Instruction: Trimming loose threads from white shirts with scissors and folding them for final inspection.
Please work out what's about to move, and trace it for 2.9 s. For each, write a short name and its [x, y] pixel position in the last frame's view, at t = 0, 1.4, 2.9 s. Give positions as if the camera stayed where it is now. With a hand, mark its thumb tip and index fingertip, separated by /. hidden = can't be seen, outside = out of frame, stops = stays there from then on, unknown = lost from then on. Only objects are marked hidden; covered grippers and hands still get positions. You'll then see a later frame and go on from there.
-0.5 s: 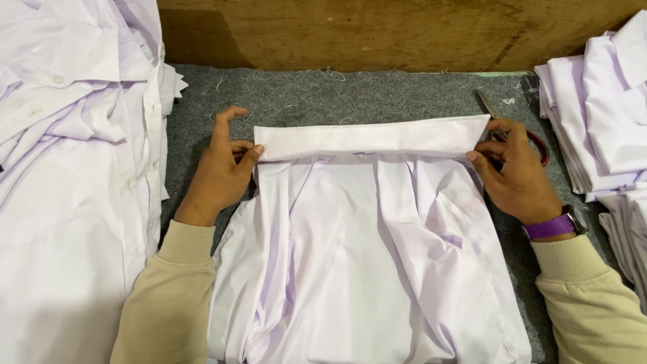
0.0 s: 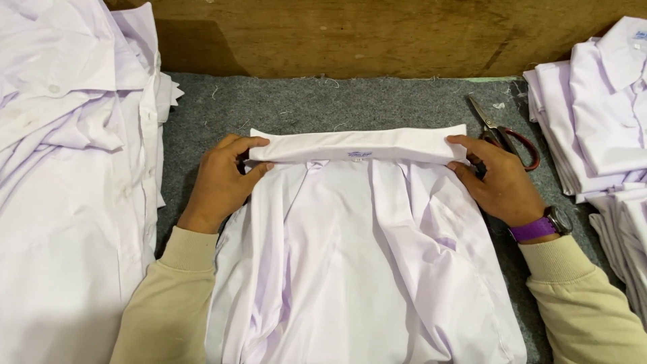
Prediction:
left hand: [269, 166]/[269, 141] [351, 144]/[334, 147] [281, 147]/[275, 143]
right hand: [453, 167]/[450, 140] [372, 149]/[379, 144] [406, 152]/[427, 146]

